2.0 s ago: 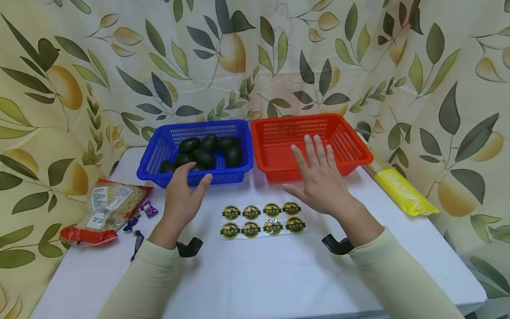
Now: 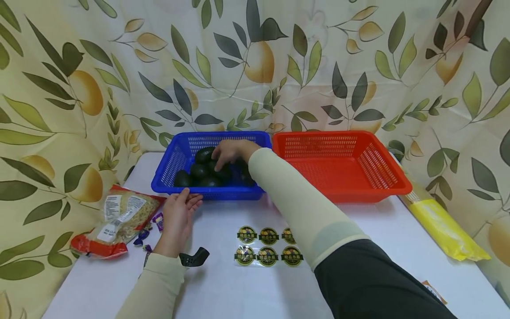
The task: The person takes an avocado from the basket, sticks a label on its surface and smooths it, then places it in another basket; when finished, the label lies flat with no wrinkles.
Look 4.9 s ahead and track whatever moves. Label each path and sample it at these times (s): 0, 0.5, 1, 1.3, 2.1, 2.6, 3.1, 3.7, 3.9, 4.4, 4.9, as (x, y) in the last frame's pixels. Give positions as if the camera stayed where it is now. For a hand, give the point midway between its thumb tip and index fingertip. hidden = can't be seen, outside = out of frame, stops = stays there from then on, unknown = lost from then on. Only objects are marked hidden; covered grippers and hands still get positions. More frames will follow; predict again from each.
dark green avocado: (222, 171) (225, 172) (225, 160) (229, 158) (261, 212) (260, 211) (258, 208) (258, 212) (257, 215) stops
left hand: (195, 189) (195, 189) (195, 189) (196, 189) (196, 190) (196, 189) (199, 190) (243, 224) (251, 237) (253, 239) (252, 247)
right hand: (223, 164) (228, 172) (229, 160) (236, 158) (267, 212) (269, 211) (268, 204) (268, 207) (269, 209) (264, 228) (256, 240)

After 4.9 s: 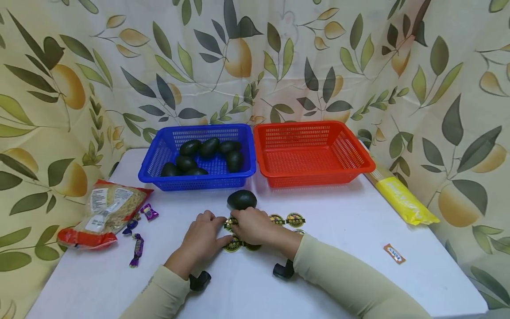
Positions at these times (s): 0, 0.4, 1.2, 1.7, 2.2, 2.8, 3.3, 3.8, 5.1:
dark green avocado: (241, 200) (241, 200) (241, 200) (241, 200) (244, 202) (245, 203) (244, 205) (247, 203) (287, 145)
round gold and black label: (231, 223) (231, 225) (238, 209) (243, 194) (244, 195) (245, 198) (243, 197) (247, 197) (289, 139)
left hand: (238, 229) (237, 229) (240, 208) (245, 195) (245, 196) (252, 194) (250, 196) (250, 197) (282, 178)
right hand: (241, 222) (242, 222) (250, 203) (259, 194) (260, 193) (255, 196) (252, 197) (248, 197) (293, 145)

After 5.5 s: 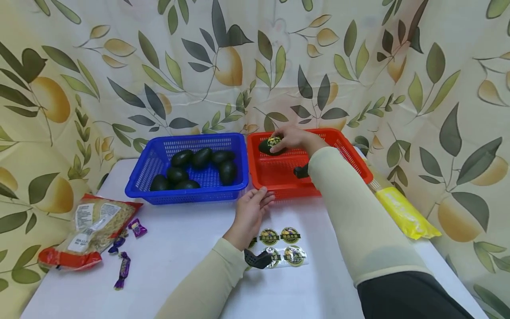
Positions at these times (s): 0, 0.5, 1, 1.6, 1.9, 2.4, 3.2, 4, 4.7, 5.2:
dark green avocado: (273, 146) (269, 159) stops
dark green avocado: (222, 158) (222, 158) (222, 158) (222, 158) (222, 158) (222, 158) (222, 160) (217, 148) (240, 213) (237, 209)
round gold and black label: (273, 141) (268, 153) stops
left hand: (276, 188) (274, 187) (273, 188) (222, 192) (172, 191) (149, 190) stops
right hand: (280, 146) (277, 157) (279, 156) (259, 139) (234, 140) (220, 151) (222, 159) (222, 148) (245, 211) (244, 207)

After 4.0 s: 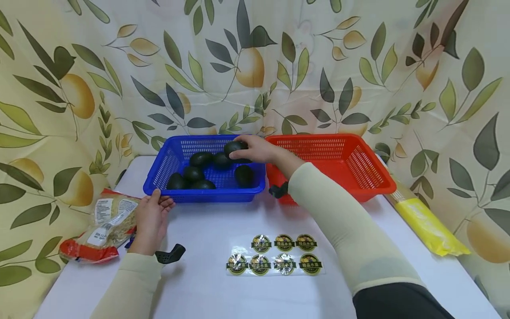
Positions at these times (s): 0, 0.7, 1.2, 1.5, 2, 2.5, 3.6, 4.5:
dark green avocado: (236, 150) (258, 217) (254, 212) stops
round gold and black label: (261, 244) (261, 244) (261, 244) (261, 244) (261, 244) (261, 244) (262, 240) (257, 211)
left hand: (167, 189) (167, 190) (167, 190) (166, 190) (211, 207) (261, 248) (262, 246) (261, 213)
right hand: (241, 150) (262, 216) (260, 211) (260, 202) (266, 206) (273, 230) (274, 236) (272, 212)

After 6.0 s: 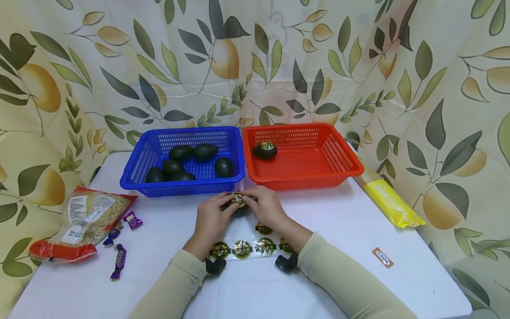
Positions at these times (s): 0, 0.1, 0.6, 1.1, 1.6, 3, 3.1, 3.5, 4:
dark green avocado: (234, 206) (235, 205) (234, 205) (235, 206) (238, 205) (291, 143) (291, 143) (287, 149) (291, 148)
round gold and black label: (237, 200) (237, 199) (232, 200) (235, 201) (240, 201) (293, 138) (293, 140) (289, 146) (296, 146)
left hand: (246, 199) (244, 198) (240, 201) (240, 200) (239, 200) (272, 182) (272, 181) (271, 181) (249, 185)
right hand: (251, 196) (252, 197) (241, 199) (245, 199) (243, 204) (299, 144) (299, 144) (297, 152) (285, 131)

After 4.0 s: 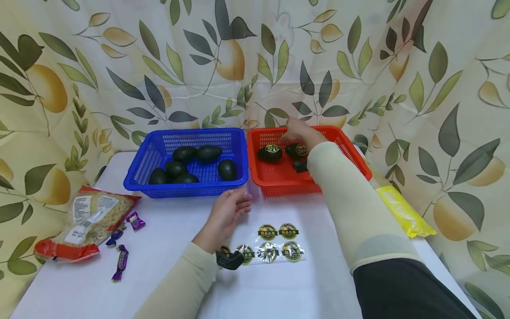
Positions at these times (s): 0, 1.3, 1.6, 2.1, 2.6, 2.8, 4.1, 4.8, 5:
dark green avocado: (209, 154) (208, 153) (206, 151) (222, 152) (235, 208) (236, 206) (240, 201) stops
left hand: (252, 188) (148, 182) (148, 182) (149, 182) (149, 183) (149, 183) (252, 241) (264, 245) (264, 245)
right hand: (291, 134) (209, 151) (207, 150) (226, 153) (241, 206) (242, 205) (265, 209) (276, 232) (276, 230)

